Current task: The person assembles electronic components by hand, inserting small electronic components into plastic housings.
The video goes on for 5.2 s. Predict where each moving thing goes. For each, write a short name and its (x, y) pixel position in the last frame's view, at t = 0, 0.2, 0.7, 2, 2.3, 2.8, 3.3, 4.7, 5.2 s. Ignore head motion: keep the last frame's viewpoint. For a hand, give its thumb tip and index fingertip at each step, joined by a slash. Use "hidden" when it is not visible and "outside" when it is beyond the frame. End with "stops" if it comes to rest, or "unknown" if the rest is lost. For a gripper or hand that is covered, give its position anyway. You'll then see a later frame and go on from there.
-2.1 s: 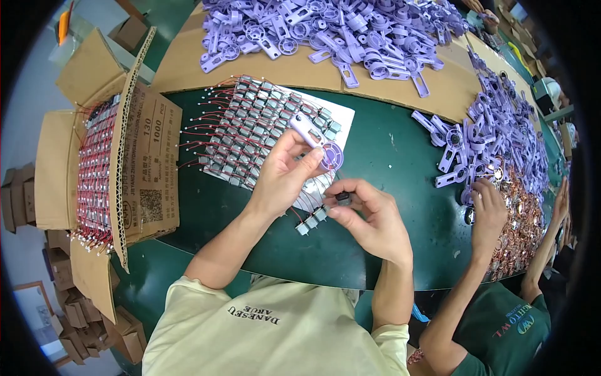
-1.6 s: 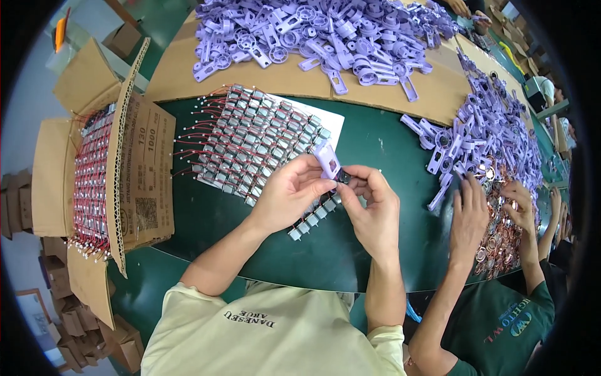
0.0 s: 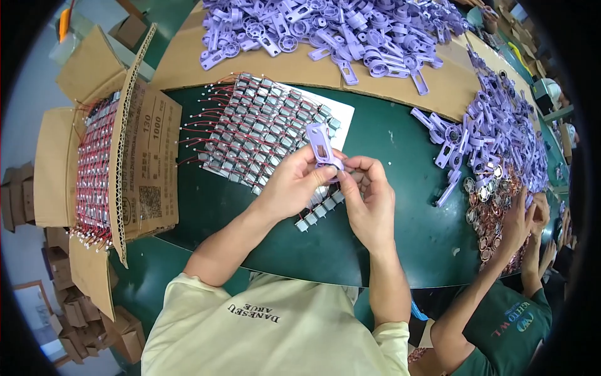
purple plastic housing: (323, 149) (339, 147) (346, 153) (423, 140) (420, 136) stops
purple plastic housing: (345, 69) (345, 69) (345, 69) (345, 69) (345, 72) (313, 134) (336, 144) (340, 149) (342, 151)
small wired motor: (336, 170) (343, 167) (348, 173) hidden hidden hidden hidden hidden hidden
small wired motor: hidden hidden hidden (344, 189) (344, 189) (353, 188) (363, 187) (366, 183) (369, 185)
left hand: (334, 172)/(341, 155) (331, 171)/(337, 154) (336, 180)/(339, 161) (350, 100)/(348, 94) (339, 81)/(343, 72) (309, 131)/(324, 126) (327, 156)/(339, 143) (338, 165)/(342, 154) (337, 163)/(342, 153)
right hand: (342, 175)/(349, 163) (356, 167)/(357, 155) (348, 171)/(352, 156) (420, 154)/(425, 148) (360, 163)/(361, 160) (359, 156)/(356, 156) (345, 172)/(353, 177) (347, 172)/(353, 171) (351, 173)/(356, 172)

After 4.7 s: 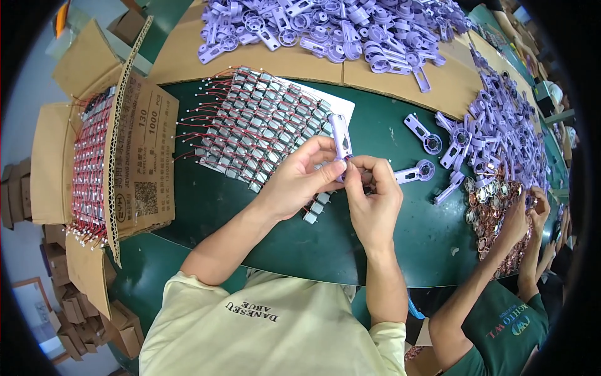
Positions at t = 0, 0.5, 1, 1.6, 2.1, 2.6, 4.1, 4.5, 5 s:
purple plastic housing: (341, 146) (342, 148) (335, 143) (316, 128) (334, 138) (344, 141) (342, 153) (349, 143) (452, 143)
small wired motor: (367, 180) (370, 183) (369, 181) (350, 175) (354, 163) (349, 164) (350, 174) (356, 165) hidden
left hand: (339, 162)/(343, 150) (338, 159)/(343, 150) (339, 163)/(339, 148) (325, 145)/(320, 130) (334, 154)/(324, 129) (341, 173)/(345, 152) (343, 180)/(346, 162) (356, 174)/(350, 156) (348, 59)/(335, 46)
right hand: (348, 169)/(354, 168) (352, 170)/(357, 169) (350, 170)/(353, 165) (346, 175)/(348, 167) (355, 171)/(361, 159) (348, 174)/(357, 160) (347, 168)/(353, 157) (356, 170)/(363, 151) (449, 154)/(467, 149)

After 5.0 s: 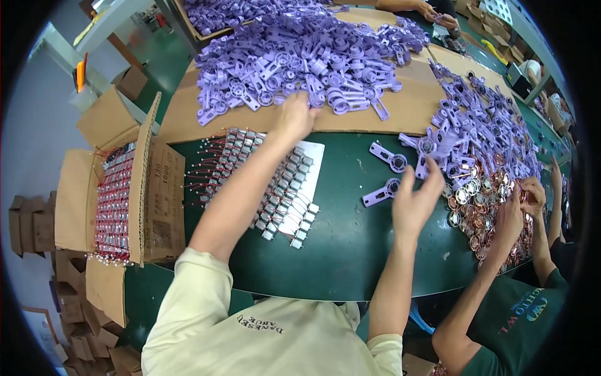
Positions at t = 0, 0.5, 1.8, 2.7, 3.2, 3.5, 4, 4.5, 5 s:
purple plastic housing: (302, 99) (286, 130) (303, 174) (285, 169) (309, 181) (309, 181) (294, 183) (305, 180) (317, 179)
small wired motor: (314, 209) hidden (334, 206) (330, 198) (327, 196) (324, 196) (312, 200) (320, 198) (326, 199)
left hand: (319, 108)/(308, 99) (295, 148)/(278, 128) (306, 192)/(310, 175) (296, 184)/(295, 171) (313, 202)/(314, 190) (314, 202)/(315, 191) (313, 207)/(319, 186) (313, 201)/(322, 187) (317, 205)/(321, 190)
right hand: (413, 169)/(429, 159) (305, 197)/(310, 194) (318, 194)/(324, 196) (323, 202)/(327, 193) (326, 204)/(331, 191) (323, 203)/(328, 195) (322, 202)/(324, 188) (329, 193)/(329, 184) (325, 196)/(329, 188)

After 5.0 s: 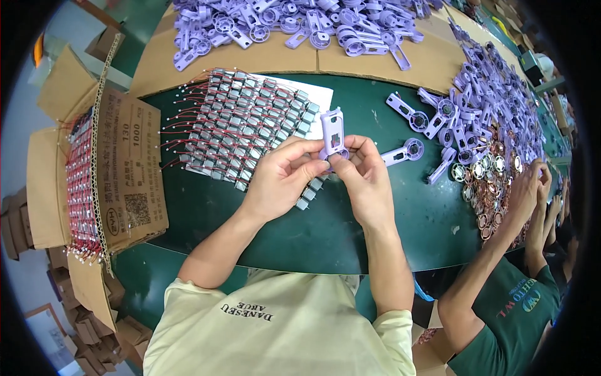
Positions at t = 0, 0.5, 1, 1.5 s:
purple plastic housing: (333, 135) (329, 138) (436, 124) (436, 124)
purple plastic housing: (299, 37) (299, 37) (290, 37) (329, 123)
purple plastic housing: (318, 32) (318, 32) (318, 32) (306, 63)
left hand: (323, 165)/(329, 145) (326, 169)/(320, 154) (301, 51)/(292, 39) (270, 50)/(268, 44)
right hand: (335, 154)/(339, 143) (326, 164)/(331, 144) (404, 136)/(423, 119) (331, 157)/(334, 153)

